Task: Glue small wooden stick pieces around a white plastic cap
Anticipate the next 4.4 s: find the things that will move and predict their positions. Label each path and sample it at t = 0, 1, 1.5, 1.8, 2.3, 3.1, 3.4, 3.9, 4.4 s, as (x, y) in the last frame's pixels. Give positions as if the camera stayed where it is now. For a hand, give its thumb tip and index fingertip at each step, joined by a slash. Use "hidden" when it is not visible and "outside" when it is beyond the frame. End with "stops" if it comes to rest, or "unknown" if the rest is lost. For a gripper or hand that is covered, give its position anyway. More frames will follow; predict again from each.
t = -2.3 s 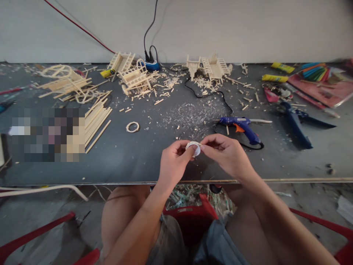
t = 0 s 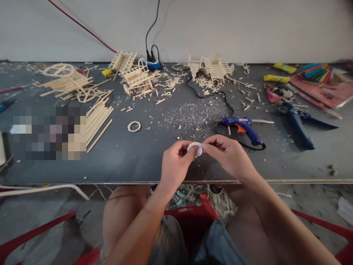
white plastic cap with wooden rim: (195, 149) (185, 144) (187, 141) (193, 138) stops
blue hot glue gun: (243, 126) (243, 125) (259, 127) (253, 130) (241, 140) (236, 146) stops
left hand: (198, 146)/(197, 148) (189, 142)/(188, 144) (191, 139)/(190, 142) (196, 136)/(194, 140) stops
right hand: (202, 145)/(201, 148) (243, 133)/(250, 129) (252, 136)/(245, 131) (242, 144)/(238, 137) (230, 147)/(228, 150) (218, 153)/(226, 163) (218, 153)/(227, 164) (218, 153)/(228, 164) (220, 152)/(228, 161)

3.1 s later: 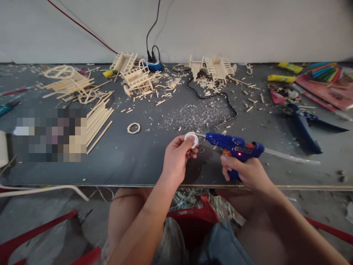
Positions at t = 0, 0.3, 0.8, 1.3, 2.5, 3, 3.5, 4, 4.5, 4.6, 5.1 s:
white plastic cap with wooden rim: (191, 140) (192, 140) (192, 140) (192, 139) (187, 172) (189, 169) (183, 152) (193, 148) stops
blue hot glue gun: (237, 149) (237, 150) (237, 149) (239, 148) (247, 125) stops
small wooden stick piece: hidden hidden hidden hidden hidden (178, 129) (202, 120) (201, 147) stops
left hand: (195, 137)/(194, 142) (196, 138)/(194, 142) (196, 138)/(194, 142) (196, 138)/(194, 142) (192, 170)/(191, 172) (191, 166)/(191, 170) (187, 147)/(186, 152) (198, 145)/(196, 149) stops
right hand: (219, 157)/(227, 167) (219, 157)/(228, 168) (218, 156)/(229, 168) (221, 156)/(229, 165) (191, 128)/(188, 126) (180, 127)/(180, 130) (201, 120)/(201, 121) (202, 149)/(200, 149) (204, 146)/(203, 147) stops

